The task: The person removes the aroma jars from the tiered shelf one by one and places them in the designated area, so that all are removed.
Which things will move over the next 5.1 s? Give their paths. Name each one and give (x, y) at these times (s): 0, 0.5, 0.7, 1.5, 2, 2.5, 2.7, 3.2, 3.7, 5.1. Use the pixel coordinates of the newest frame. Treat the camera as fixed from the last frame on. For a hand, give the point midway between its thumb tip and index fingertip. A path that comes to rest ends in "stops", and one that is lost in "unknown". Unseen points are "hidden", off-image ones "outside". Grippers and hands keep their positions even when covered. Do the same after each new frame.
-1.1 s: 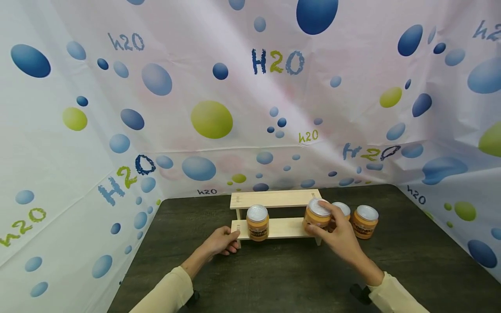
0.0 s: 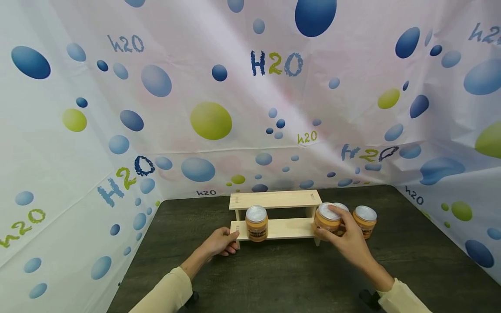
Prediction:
orange aroma jar with silver lid: (327, 220) (333, 224) (334, 226) (341, 230) (344, 231) (346, 232) (346, 233) (344, 238) (342, 240) (342, 243)
right hand: (325, 219) (330, 223) (332, 224) (339, 228) (343, 228) (345, 229) (344, 230) (341, 235) (339, 239) (341, 242)

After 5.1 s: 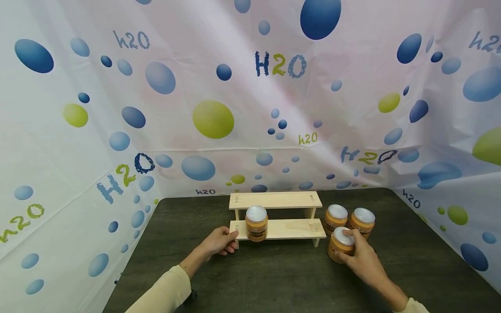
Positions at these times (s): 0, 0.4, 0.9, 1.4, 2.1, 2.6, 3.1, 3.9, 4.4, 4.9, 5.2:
orange aroma jar with silver lid: (257, 223) (257, 223) (257, 223) (257, 223) (257, 223) (256, 223) (257, 223) (261, 219) (274, 215) (288, 213) (293, 214)
right hand: (340, 243) (341, 236) (312, 220) (268, 225) (252, 223) (251, 223) (251, 222) (257, 218) (269, 214) (282, 211) (287, 211)

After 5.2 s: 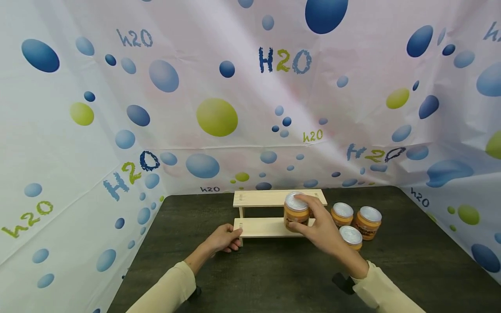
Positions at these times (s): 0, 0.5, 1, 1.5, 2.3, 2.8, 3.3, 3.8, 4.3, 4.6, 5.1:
orange aroma jar with silver lid: (297, 212) (308, 213) (320, 214) (329, 216) (341, 215) (348, 215) (356, 218) (363, 219) (371, 221) (377, 223) (381, 226)
right hand: (291, 210) (303, 211) (317, 211) (325, 213) (336, 213) (344, 213) (352, 216) (360, 218) (369, 218) (373, 219) (377, 222)

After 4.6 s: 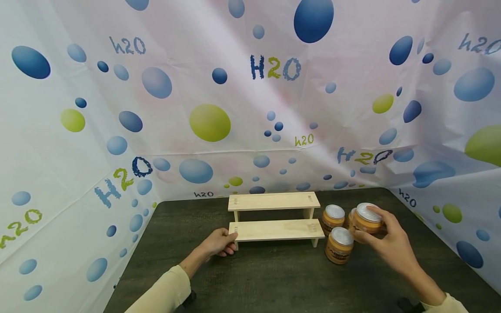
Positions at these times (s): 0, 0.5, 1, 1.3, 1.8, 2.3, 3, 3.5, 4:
orange aroma jar with silver lid: (366, 223) (370, 225) (372, 230) (373, 232) (370, 236) (369, 238) (368, 241) (367, 244) (366, 246)
right hand: (363, 219) (367, 222) (369, 226) (370, 229) (368, 233) (367, 236) (367, 239) (366, 242) (365, 244)

